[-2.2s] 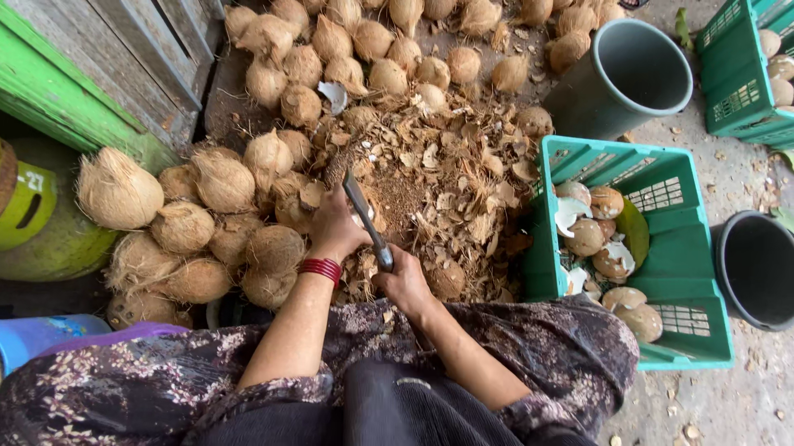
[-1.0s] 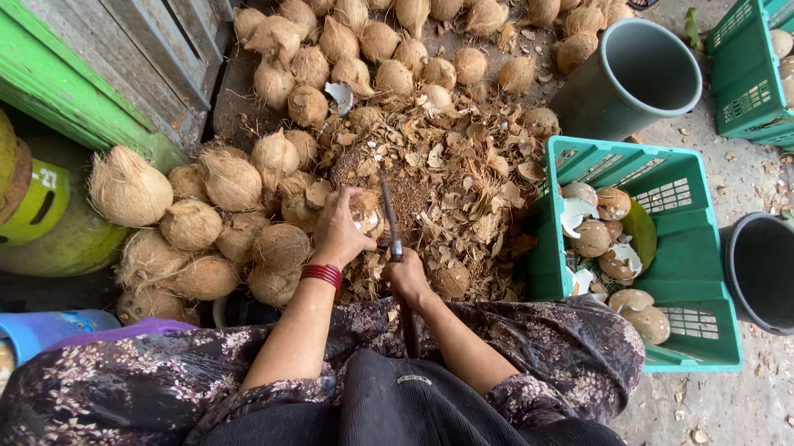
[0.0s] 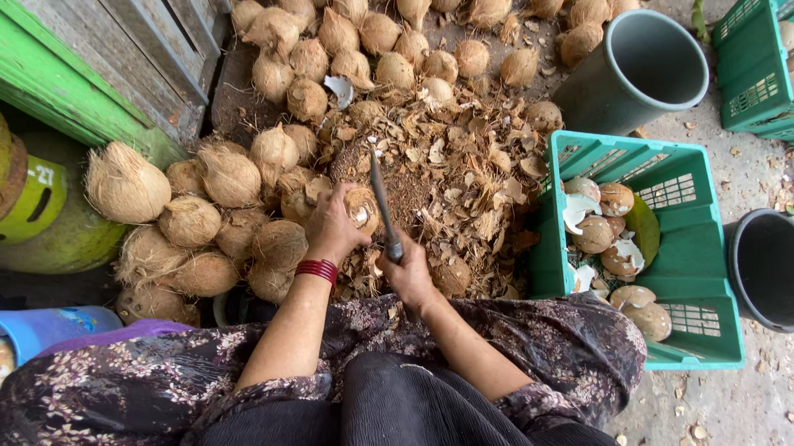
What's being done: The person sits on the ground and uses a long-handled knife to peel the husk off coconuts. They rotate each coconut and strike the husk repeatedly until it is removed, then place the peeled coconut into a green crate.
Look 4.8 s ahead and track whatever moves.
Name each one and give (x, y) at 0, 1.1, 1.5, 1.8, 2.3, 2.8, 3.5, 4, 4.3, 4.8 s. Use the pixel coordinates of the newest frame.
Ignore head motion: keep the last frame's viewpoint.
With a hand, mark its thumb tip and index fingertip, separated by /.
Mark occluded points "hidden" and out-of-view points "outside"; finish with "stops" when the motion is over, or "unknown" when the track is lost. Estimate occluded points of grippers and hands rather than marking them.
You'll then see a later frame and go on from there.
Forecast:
left hand: (370, 239)/(351, 186) (367, 241)/(345, 185) (368, 236)/(349, 184) (368, 234)/(347, 184) (366, 228)/(347, 179) (367, 229)/(346, 185) (370, 230)/(357, 186) (366, 237)/(356, 192) (362, 233)/(331, 188) (372, 233)/(353, 181)

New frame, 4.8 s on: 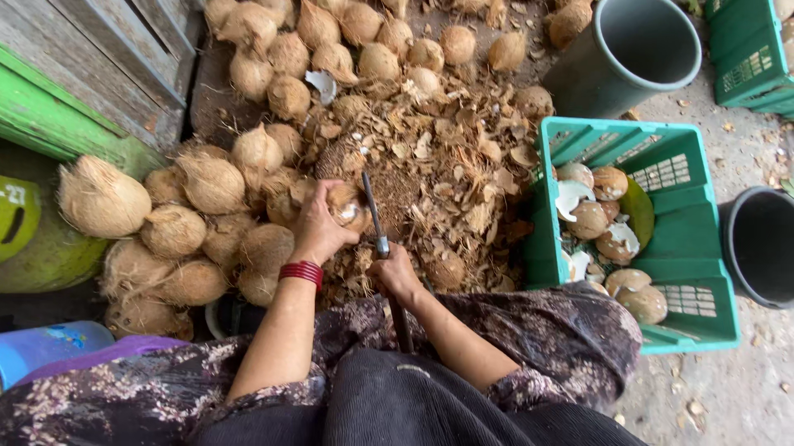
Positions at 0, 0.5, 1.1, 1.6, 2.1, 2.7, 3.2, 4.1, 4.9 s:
left hand: (362, 239)/(338, 187) (363, 232)/(333, 183) (339, 223)/(329, 166) (335, 217)/(318, 159) (351, 240)/(322, 185) (355, 243)/(328, 187) (349, 246)/(322, 188) (353, 247)/(325, 193) (355, 249)/(340, 192)
right hand: (372, 273)/(375, 264) (369, 269)/(371, 263) (370, 260)/(374, 251) (379, 256)/(380, 252) (377, 279)/(383, 275) (369, 268)/(373, 263) (366, 273)/(369, 266) (373, 274)/(376, 269) (380, 272)/(384, 265)

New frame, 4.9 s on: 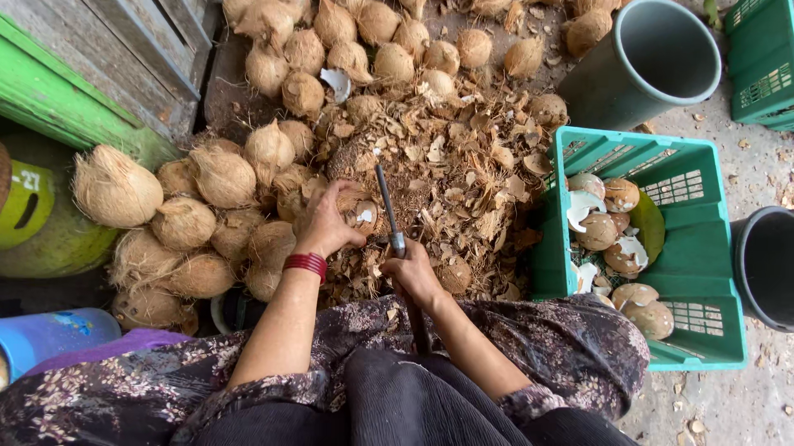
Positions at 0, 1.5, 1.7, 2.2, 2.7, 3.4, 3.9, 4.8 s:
right hand: (388, 269)/(392, 263) (390, 260)/(398, 253) (387, 265)/(390, 255) (388, 265)/(388, 257) (388, 256)/(399, 255) (375, 270)/(381, 261) (377, 273)/(386, 263) (373, 255)/(381, 249)

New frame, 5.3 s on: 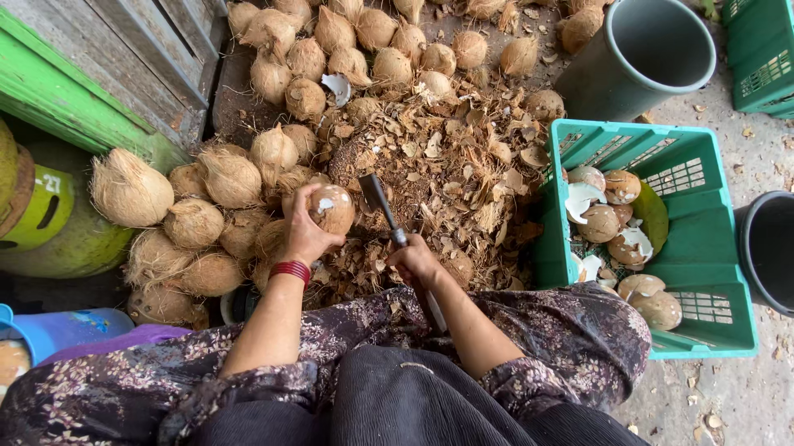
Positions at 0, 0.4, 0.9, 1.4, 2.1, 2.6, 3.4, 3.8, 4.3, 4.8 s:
long-handled knife: (399, 237) (396, 248) (387, 246) (376, 247) (376, 236) (391, 226) (401, 234) (389, 247) (381, 236) (395, 225)
partly peeled coconut: (330, 209) (339, 210) (342, 214) (340, 212) (344, 206) (354, 198) (340, 218) (338, 219) (343, 205) (345, 203)
left hand: (349, 238)/(317, 184) (357, 232)/(317, 192) (367, 247)/(333, 187) (366, 238)/(327, 182) (361, 233)/(332, 173) (369, 228)/(354, 173) (354, 226)/(337, 186) (351, 230)/(338, 187) (361, 232)/(338, 172) (361, 232)/(338, 174)
right hand: (388, 262)/(391, 255) (386, 277)/(389, 266) (382, 270)/(385, 265) (371, 277)/(376, 268) (381, 262)/(378, 251) (382, 255)/(389, 246) (386, 254)/(393, 248) (378, 270)/(383, 262) (371, 251)/(376, 246) (380, 254)/(387, 249)

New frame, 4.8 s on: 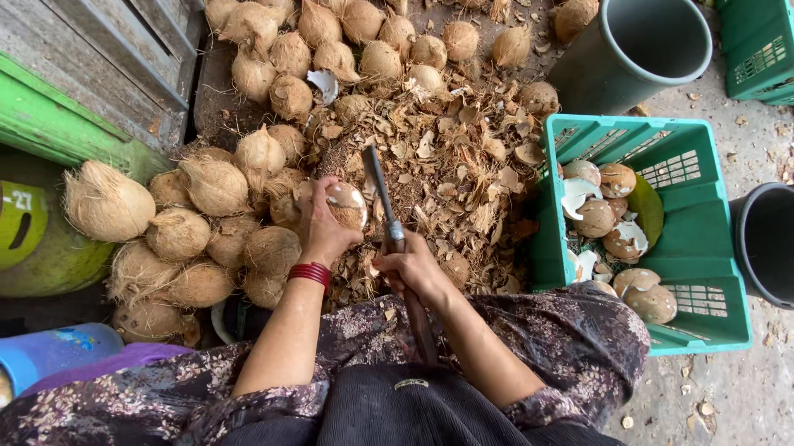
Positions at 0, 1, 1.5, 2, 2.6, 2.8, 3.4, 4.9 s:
long-handled knife: (395, 232) (383, 238) (391, 248) (381, 252) (377, 250) (378, 241) (397, 242) (388, 242)
partly peeled coconut: (342, 208) (339, 211) (333, 212) (334, 223) (336, 220) (336, 218) (340, 219) (343, 209)
left hand: (359, 238)/(335, 179) (359, 237)/(339, 188) (358, 228)/(314, 186) (357, 243)/(322, 194) (361, 242)/(328, 192) (356, 244)/(327, 194) (361, 244)/(328, 195) (367, 245)/(345, 187)
right hand: (379, 261)/(386, 256) (375, 262)/(383, 258) (381, 277)/(388, 273) (371, 271)/(374, 264) (369, 274)/(372, 269) (372, 274)/(380, 268) (386, 272)/(393, 263) (378, 275)/(382, 276)

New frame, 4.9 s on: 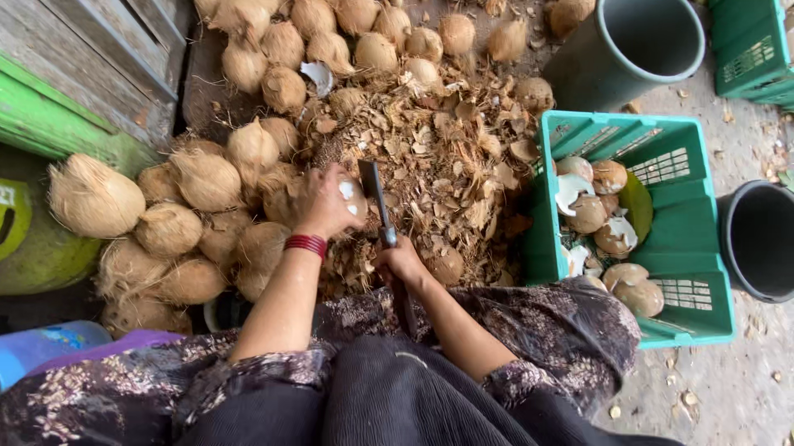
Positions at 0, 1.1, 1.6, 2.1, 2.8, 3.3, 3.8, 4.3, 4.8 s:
long-handled knife: (388, 234) (401, 222) (392, 244) (389, 233) (402, 229) (400, 238) (396, 242) (406, 232) (400, 238)
partly peeled coconut: (344, 201) (345, 205) (334, 220) (346, 208) (352, 215) (351, 219) (354, 213) (371, 204) (334, 204)
left hand: (368, 237)/(346, 179) (368, 232)/(341, 183) (352, 230)/(330, 180) (370, 235)/(341, 182) (362, 242)/(357, 191) (366, 240)/(353, 187) (362, 233)/(356, 183) (366, 236)/(353, 167) (365, 221)/(306, 179)
right hand: (378, 267)/(382, 268) (387, 255)/(391, 251) (383, 271)/(387, 263) (382, 259)/(386, 254) (388, 255)/(395, 248) (389, 264)/(391, 249) (384, 265)/(388, 264) (384, 254)/(392, 251) (385, 267)/(391, 263)

